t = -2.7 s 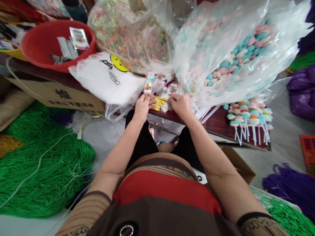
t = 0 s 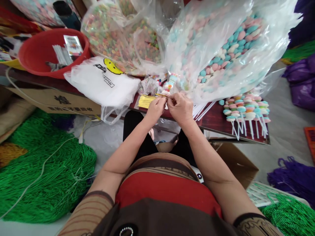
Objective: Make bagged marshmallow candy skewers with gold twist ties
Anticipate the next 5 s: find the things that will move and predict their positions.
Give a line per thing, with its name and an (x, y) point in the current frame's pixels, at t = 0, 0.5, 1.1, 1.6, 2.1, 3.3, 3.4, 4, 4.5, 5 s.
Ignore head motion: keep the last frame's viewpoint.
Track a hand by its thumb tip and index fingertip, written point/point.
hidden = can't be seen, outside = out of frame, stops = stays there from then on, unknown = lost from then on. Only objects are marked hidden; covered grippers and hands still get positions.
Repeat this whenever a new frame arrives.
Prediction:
bagged marshmallow skewer: (170, 85) (174, 85) (177, 86) (188, 101) (182, 91) (175, 96) (175, 97) (197, 132) (230, 165) hidden
gold twist tie: (162, 96) (170, 98) (173, 100) (178, 113) (173, 101) (177, 112) (171, 116) hidden hidden hidden
left hand: (165, 96)/(164, 103) (168, 94)/(169, 103) (169, 99)/(169, 106) (177, 112)/(173, 120) (173, 100)/(171, 108) (160, 91)/(176, 113) (157, 88)/(176, 112) (194, 132)/(195, 131) (179, 124)/(185, 125) (170, 114)/(175, 114)
right hand: (169, 97)/(166, 98) (173, 99)/(170, 101) (174, 100)/(173, 103) (179, 112)/(175, 108) (174, 103)/(175, 108) (177, 108)/(177, 111) (174, 112)/(175, 115) (200, 129)/(195, 130) (239, 162)/(241, 164) (245, 110)/(244, 109)

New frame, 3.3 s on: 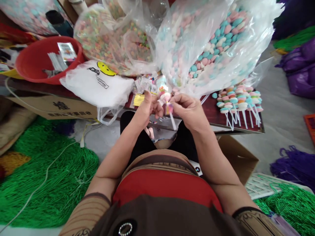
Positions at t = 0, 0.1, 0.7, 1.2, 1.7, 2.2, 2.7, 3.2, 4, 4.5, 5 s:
bagged marshmallow skewer: (164, 92) (163, 93) (189, 125) (227, 156) hidden hidden hidden hidden hidden hidden hidden
gold twist tie: (167, 107) (162, 111) hidden hidden hidden hidden hidden hidden hidden hidden hidden
pastel marshmallow skewer: hidden hidden hidden hidden hidden (253, 98) (251, 98) (259, 97) (173, 115) (190, 110) (209, 90)
small clear printed candy bag: hidden hidden hidden hidden hidden hidden hidden hidden hidden (155, 84) (165, 92)
left hand: (148, 88)/(167, 108) (145, 84)/(166, 107) (185, 125)/(188, 124) (174, 120)/(180, 120) (164, 111)/(169, 110) (163, 111)/(167, 110) (165, 112)/(169, 111) (171, 108)/(174, 103) (168, 100)/(172, 96) (159, 84)/(158, 84) (160, 86)/(162, 87)
right hand: (167, 103)/(168, 106) (165, 107)/(167, 110) (190, 121)/(187, 123) (235, 152)/(238, 154) (236, 101)/(236, 100) (239, 101)/(242, 99) (248, 103)/(248, 103) (253, 105)/(243, 108) (180, 124)/(176, 127) (193, 123)/(189, 125) (194, 105)/(193, 106)

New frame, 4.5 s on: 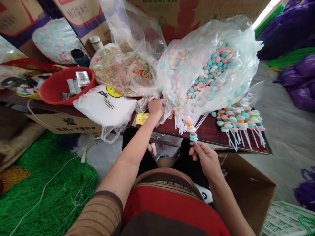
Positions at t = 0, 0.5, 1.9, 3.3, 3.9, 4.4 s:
pastel marshmallow skewer: (191, 130) (207, 113) (198, 116) (191, 133) (190, 136) (185, 135)
small clear printed candy bag: (157, 104) (165, 112) (178, 131) (169, 130) (176, 133) (176, 130)
left hand: (161, 103)/(160, 103) (161, 108)/(163, 108) (176, 129)/(171, 131) (161, 122)/(164, 129) (172, 128)/(173, 131) (167, 128)/(182, 124)
right hand: (194, 143)/(190, 145) (193, 127)/(192, 127) (183, 130)/(187, 135) (209, 142)/(201, 141) (208, 143)/(204, 142) (199, 143)/(197, 144)

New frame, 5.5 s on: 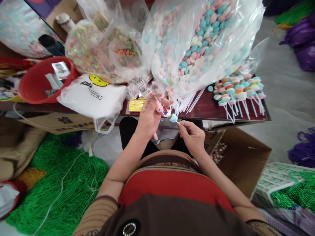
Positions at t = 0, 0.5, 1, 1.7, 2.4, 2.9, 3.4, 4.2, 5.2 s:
pastel marshmallow skewer: (166, 112) (167, 116) (162, 105) (156, 110) (167, 103) (174, 105) (168, 105) (175, 105) (175, 109)
small clear printed candy bag: (153, 100) (155, 102) (146, 89) (147, 98) (167, 92) (177, 96) (170, 98) (178, 100) (179, 104)
left hand: (155, 95)/(161, 100) (166, 103)/(167, 107) (168, 113)/(171, 106) (158, 103)/(158, 101) (173, 115)/(170, 107) (173, 116)/(173, 104) (173, 114)/(170, 107) (175, 112)/(174, 109) (171, 117)/(170, 112)
right hand: (179, 124)/(178, 124) (179, 123)/(176, 130) (174, 123)/(168, 123) (171, 126)/(163, 130) (176, 117)/(173, 114) (177, 114)/(173, 115) (175, 117)/(173, 119) (177, 115)/(174, 112) (176, 119)/(174, 122)

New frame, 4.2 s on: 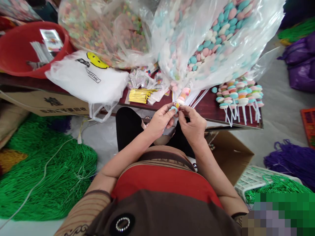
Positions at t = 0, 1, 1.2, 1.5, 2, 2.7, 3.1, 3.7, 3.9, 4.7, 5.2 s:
pastel marshmallow skewer: (180, 101) (178, 105) (181, 104) (182, 106) (178, 104) (179, 106) (175, 112) (168, 108) (170, 107) (169, 110) (172, 108)
small clear printed candy bag: (184, 95) (183, 100) (185, 100) (187, 100) (182, 96) (184, 99) (176, 103) (163, 98) (167, 99) (169, 101) (174, 101)
left hand: (179, 108)/(178, 105) (173, 112)/(172, 108) (174, 107)/(176, 107) (179, 111)/(177, 109) (174, 114)/(174, 110) (175, 116)/(175, 111) (172, 102)/(177, 108) (173, 106)/(169, 105) (173, 107)/(171, 105) (173, 104)/(172, 104) (176, 120)/(173, 102)
right hand: (180, 111)/(178, 108) (178, 115)/(176, 118) (181, 114)/(179, 116) (181, 115)/(179, 118) (177, 114)/(178, 112) (179, 115)/(179, 114) (177, 117)/(179, 116) (175, 116)/(174, 115) (176, 116)/(174, 114) (174, 115)/(170, 116) (178, 114)/(175, 116)

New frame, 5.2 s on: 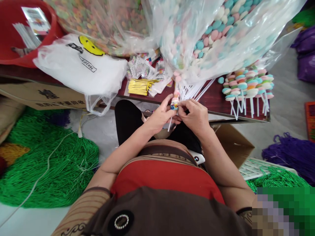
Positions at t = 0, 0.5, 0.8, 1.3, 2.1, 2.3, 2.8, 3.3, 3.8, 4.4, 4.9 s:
pastel marshmallow skewer: (175, 100) (177, 98) (175, 92) (173, 89) (175, 90) (175, 90) (175, 90) (175, 89) (173, 91) (174, 89) (178, 88)
small clear printed candy bag: (177, 92) (182, 92) (177, 83) (172, 80) (175, 80) (175, 80) (174, 80) (175, 79) (171, 82) (172, 80) (182, 82)
left hand: (179, 112)/(176, 94) (173, 108)/(173, 99) (173, 99)/(170, 99) (175, 99)/(168, 98) (170, 101)/(171, 97) (169, 99)/(170, 96) (170, 100)/(170, 100) (168, 99)/(169, 101) (167, 104)/(169, 104) (171, 104)/(171, 102) (172, 98)/(175, 93)
right hand: (181, 106)/(177, 108) (179, 110)/(176, 113) (180, 105)/(178, 105) (174, 112)/(170, 105) (176, 111)/(173, 103) (176, 111)/(173, 103) (175, 111)/(173, 103) (174, 111)/(172, 103) (175, 112)/(173, 103) (177, 110)/(173, 101) (179, 108)/(175, 103)

